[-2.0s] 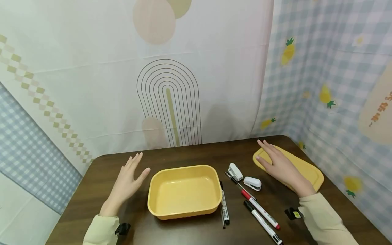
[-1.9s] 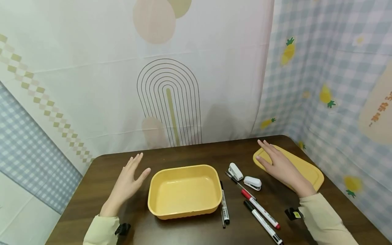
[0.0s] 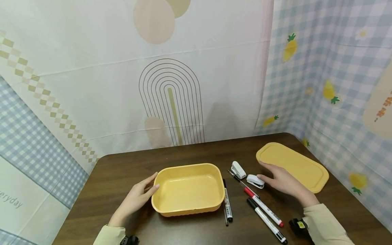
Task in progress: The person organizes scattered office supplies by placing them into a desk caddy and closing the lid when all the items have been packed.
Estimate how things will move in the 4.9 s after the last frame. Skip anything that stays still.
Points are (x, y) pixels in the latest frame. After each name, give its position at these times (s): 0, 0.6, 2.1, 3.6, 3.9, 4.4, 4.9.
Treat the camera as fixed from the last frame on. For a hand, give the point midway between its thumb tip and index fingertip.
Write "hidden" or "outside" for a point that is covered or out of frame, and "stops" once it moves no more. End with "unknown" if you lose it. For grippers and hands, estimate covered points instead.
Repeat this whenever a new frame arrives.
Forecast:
white mini stapler: (255, 181) (255, 181) (255, 180) (262, 167) (262, 162) (259, 150) (252, 144)
left hand: (161, 178) (160, 178) (161, 178) (160, 180) (160, 187) stops
right hand: (258, 167) (254, 174) (253, 178) (260, 164) (261, 160) (258, 148) (252, 143)

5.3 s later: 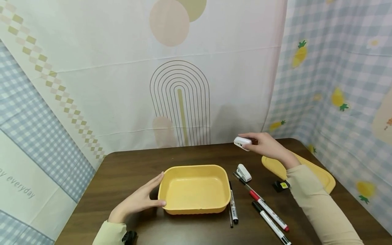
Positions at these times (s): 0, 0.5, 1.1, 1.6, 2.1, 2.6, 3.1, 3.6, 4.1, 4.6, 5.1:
white mini stapler: (243, 142) (217, 140) (183, 144) (183, 151) (182, 155) (178, 158) (178, 161) (178, 166) (179, 172) (178, 176) (178, 180)
right hand: (242, 141) (216, 139) (183, 143) (182, 151) (181, 154) (178, 158) (177, 161) (177, 166) (177, 173) (176, 177) (176, 182)

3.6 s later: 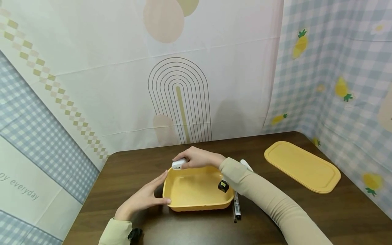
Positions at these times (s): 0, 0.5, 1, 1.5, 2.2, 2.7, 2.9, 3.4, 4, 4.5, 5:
white mini stapler: (179, 164) (180, 170) (179, 174) (180, 178) stops
right hand: (178, 165) (179, 171) (178, 175) (178, 180) (180, 181) (179, 181) (180, 177) (188, 164) (214, 151) (238, 148) (256, 155)

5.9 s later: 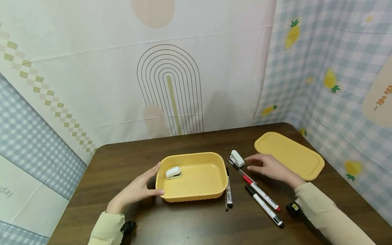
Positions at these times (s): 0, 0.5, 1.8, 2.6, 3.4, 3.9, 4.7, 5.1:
clear pen with black grip: (242, 172) (242, 172) (242, 172) (244, 173) (246, 173) (248, 173) (250, 166) (253, 159)
right hand: (247, 164) (248, 167) (247, 172) (245, 173) (249, 173) (252, 173) (254, 167) (256, 161)

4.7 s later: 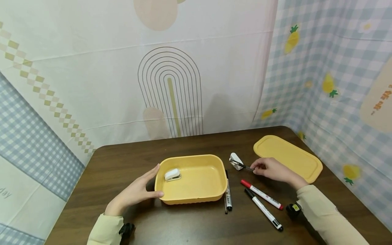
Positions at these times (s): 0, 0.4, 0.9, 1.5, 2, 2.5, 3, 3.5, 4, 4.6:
clear pen with black grip: (249, 168) (253, 162) (253, 156) (256, 148) (255, 145) (243, 141) (234, 138) (221, 136) (214, 138) (201, 140)
right hand: (253, 170) (255, 164) (256, 158) (259, 149) (257, 147) (246, 143) (236, 140) (225, 138) (217, 139) (206, 142)

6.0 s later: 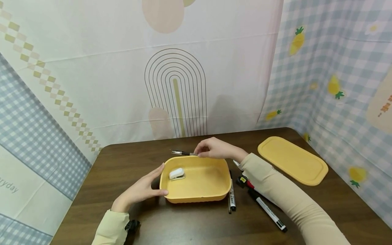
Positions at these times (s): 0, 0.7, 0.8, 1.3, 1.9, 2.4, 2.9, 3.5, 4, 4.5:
clear pen with black grip: (194, 154) (194, 165) (194, 166) (193, 173) (193, 178) (193, 181) (193, 184) (193, 185) (193, 191) (193, 191)
right hand: (198, 156) (199, 165) (199, 166) (197, 171) (197, 176) (197, 178) (198, 182) (198, 182) (197, 173) (199, 166)

